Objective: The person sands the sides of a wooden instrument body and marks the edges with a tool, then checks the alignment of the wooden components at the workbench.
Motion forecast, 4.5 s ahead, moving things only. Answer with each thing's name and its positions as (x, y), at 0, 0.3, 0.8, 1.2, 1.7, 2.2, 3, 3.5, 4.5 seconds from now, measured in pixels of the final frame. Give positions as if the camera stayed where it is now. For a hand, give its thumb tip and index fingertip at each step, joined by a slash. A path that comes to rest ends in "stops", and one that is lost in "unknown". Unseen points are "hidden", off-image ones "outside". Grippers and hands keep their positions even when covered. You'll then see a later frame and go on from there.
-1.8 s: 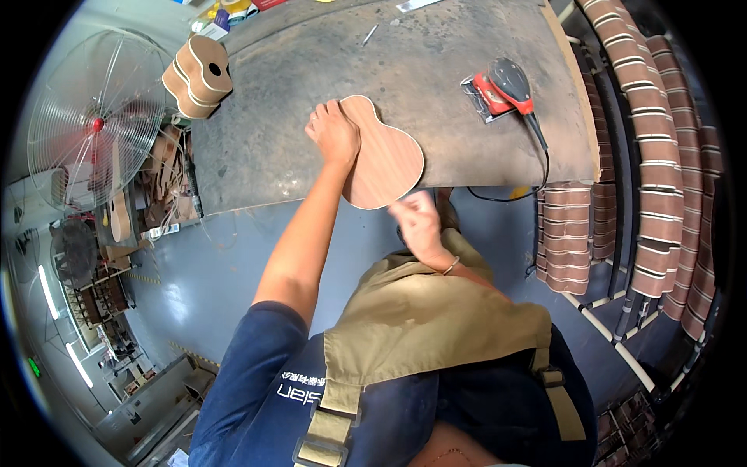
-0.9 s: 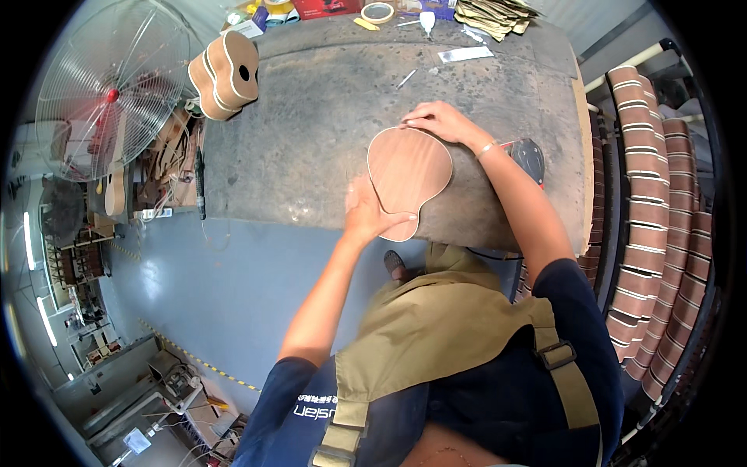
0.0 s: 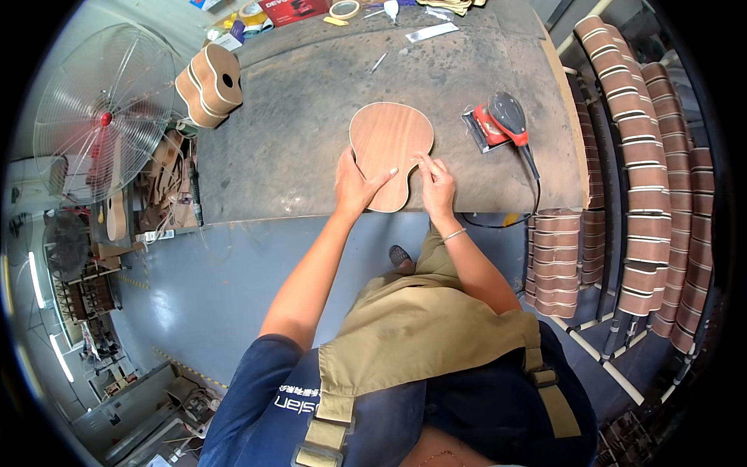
wooden ukulele body with white binding: (390, 149) (391, 152) (387, 153) (397, 167) (555, 276) (606, 351) (629, 312) (641, 331) hidden
thin metal scraper blade: (417, 161) (405, 177) (383, 257) (436, 249) hidden hidden hidden hidden hidden
left hand: (394, 172)/(353, 148) (393, 169)/(353, 147) (393, 169)/(347, 143) (401, 177)/(363, 142) (499, 260)/(514, 248) (594, 345)/(596, 314) (497, 296)/(489, 277) (446, 275)/(442, 253) (241, 94)/(205, 94)
right hand: (420, 163)/(415, 155) (408, 182)/(402, 176) (388, 253)/(383, 249) (425, 253)/(434, 248) (524, 287)/(521, 268) (581, 339)/(580, 333) (613, 316)/(610, 316) (607, 318)/(599, 305) (456, 172)/(451, 147)

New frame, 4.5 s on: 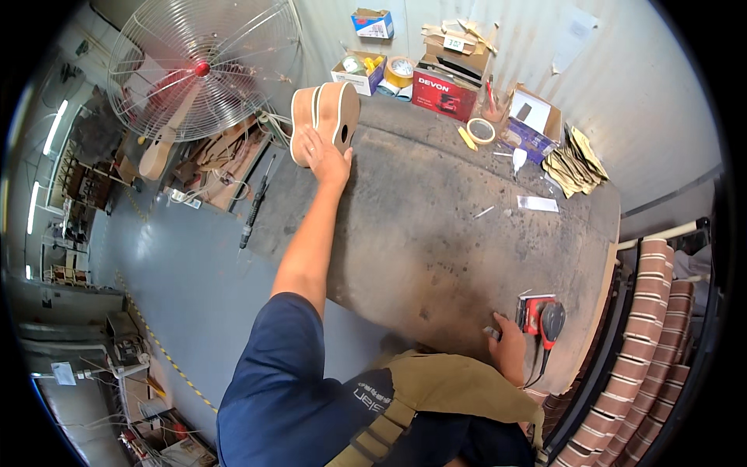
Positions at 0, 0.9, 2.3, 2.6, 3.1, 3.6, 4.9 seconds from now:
wooden ukulele body with white binding: (336, 119) (418, 293) (447, 340) stops
thin metal scraper blade: hidden hidden (448, 297) (445, 302) (442, 331) (440, 333) (428, 359)
left hand: (350, 150)/(318, 127) (408, 326)/(394, 286) (441, 297)/(440, 295) (433, 295)/(434, 297) (419, 319)/(430, 322) (419, 321)/(428, 324) (408, 353)/(419, 356)
right hand: (488, 336)/(497, 316) (450, 332)/(477, 303) (453, 301)/(453, 299) (457, 307)/(456, 307) (457, 336)/(461, 332) (459, 335)/(458, 332) (448, 371)/(440, 364)

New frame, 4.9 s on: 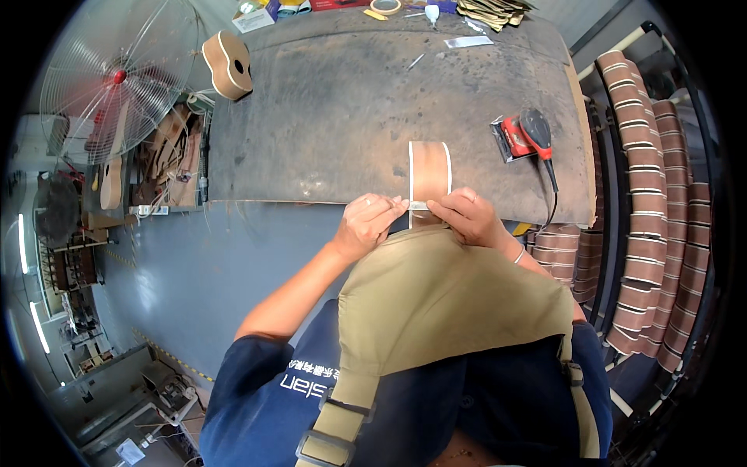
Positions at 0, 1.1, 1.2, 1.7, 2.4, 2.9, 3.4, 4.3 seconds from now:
thin metal scraper blade: (418, 205) (431, 146) (428, 154) (435, 165) (437, 177) (440, 185) (437, 166) (437, 213)
left hand: (394, 210)/(406, 204) (419, 144)/(419, 144) (416, 154)/(418, 154) (407, 164)/(418, 163) (410, 183)/(421, 176) (407, 187)/(422, 178) (412, 177)/(423, 167) (418, 218)/(424, 213)
right hand: (448, 214)/(433, 204) (448, 145)/(441, 140) (443, 155)/(437, 152) (462, 178)/(444, 161) (462, 186)/(452, 164) (463, 199)/(449, 182) (466, 181)/(453, 169) (458, 237)/(449, 216)

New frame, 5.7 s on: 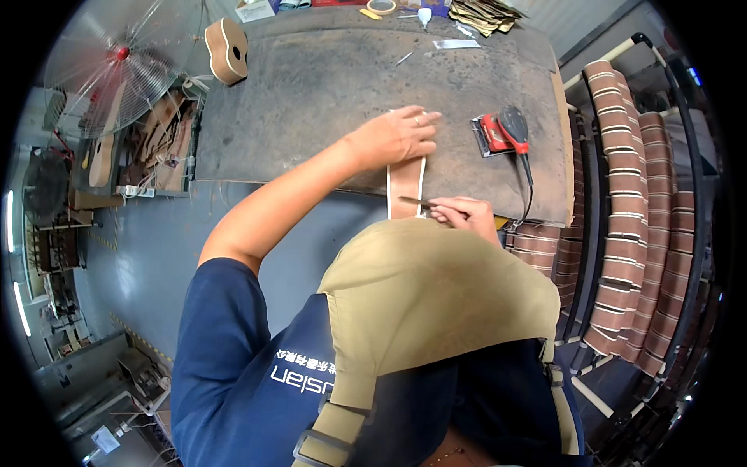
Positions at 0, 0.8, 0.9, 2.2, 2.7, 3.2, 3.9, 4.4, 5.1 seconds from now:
wooden ukulele body with white binding: (406, 173) (409, 206) (409, 204) (410, 188) stops
thin metal scraper blade: (417, 202) (392, 170) (393, 171) (402, 159) (406, 172) (400, 228) (413, 163) (415, 163) (418, 153)
left hand: (414, 146)/(426, 141) (417, 252)/(388, 220) (416, 252)/(388, 222) (385, 161)/(388, 159) (382, 173)/(386, 172) (378, 223)/(386, 223) (399, 163)/(403, 165) (398, 163)/(402, 164) (395, 168)/(404, 160)
right hand: (443, 209)/(436, 201) (413, 186)/(411, 182) (414, 187)/(411, 183) (415, 166)/(415, 165) (422, 177)/(418, 171) (419, 222)/(415, 217) (433, 173)/(422, 164) (437, 173)/(421, 162) (437, 170)/(428, 156)

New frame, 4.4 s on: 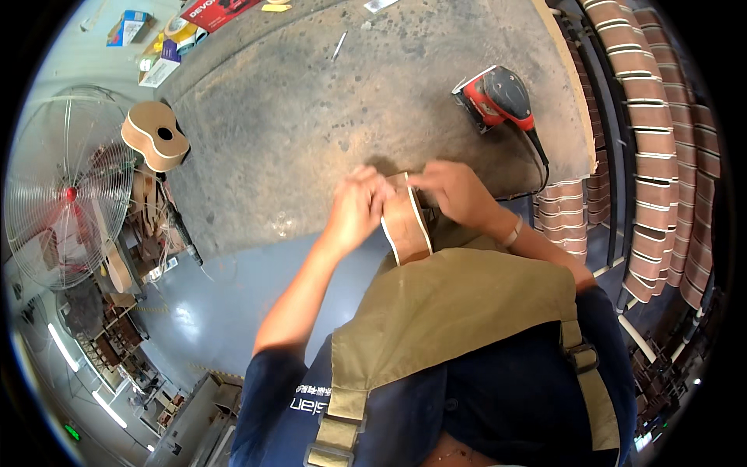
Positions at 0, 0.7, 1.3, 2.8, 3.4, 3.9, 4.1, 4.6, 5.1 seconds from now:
wooden ukulele body with white binding: (405, 219) (405, 219) (405, 219) (406, 232) (417, 234) (410, 224) (407, 214) stops
thin metal scraper blade: (400, 183) (399, 178) (416, 229) (473, 164) (440, 170) (426, 150) (384, 157) (392, 189) (410, 235)
left hand: (382, 189)/(386, 190) (380, 202)/(386, 191) (396, 243)/(406, 237) (370, 250)/(373, 207) (415, 229)/(386, 195) (401, 206)/(363, 169) (359, 162)/(343, 142) (366, 204)/(377, 191) (383, 246)/(391, 243)
right hand: (429, 185)/(407, 180) (428, 192)/(411, 180) (442, 239)/(424, 229) (471, 181)/(467, 179) (436, 190)/(432, 185) (439, 159)/(442, 157) (409, 160)/(408, 155) (419, 186)/(405, 184) (429, 233)/(419, 231)

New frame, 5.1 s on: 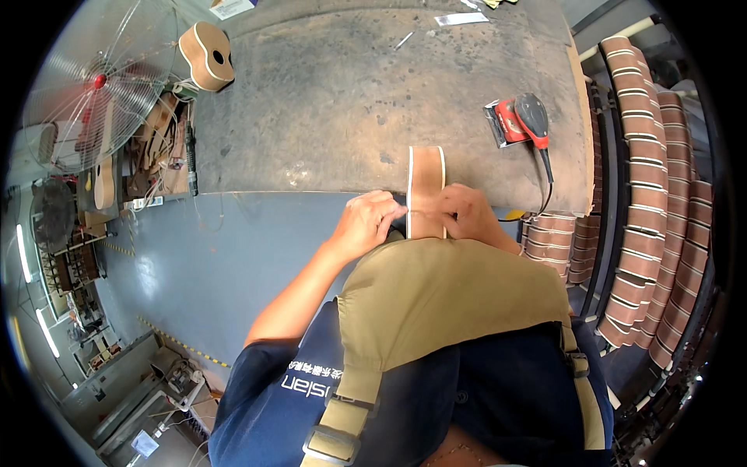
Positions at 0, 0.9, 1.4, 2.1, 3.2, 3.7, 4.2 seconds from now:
thin metal scraper blade: (420, 211) (423, 194) (428, 148) (430, 170) (434, 137) (434, 191) hidden
left hand: (391, 214)/(400, 213) (404, 198)/(407, 197) (408, 152)/(413, 149) (409, 173)/(414, 173) (419, 142)/(419, 143) (415, 192)/(416, 192) (405, 209)/(436, 193)
right hand: (437, 214)/(430, 209) (442, 194)/(442, 193) (447, 152)/(437, 148) (454, 178)/(439, 163) (462, 148)/(445, 136) (458, 197)/(439, 189) (463, 250)/(456, 233)

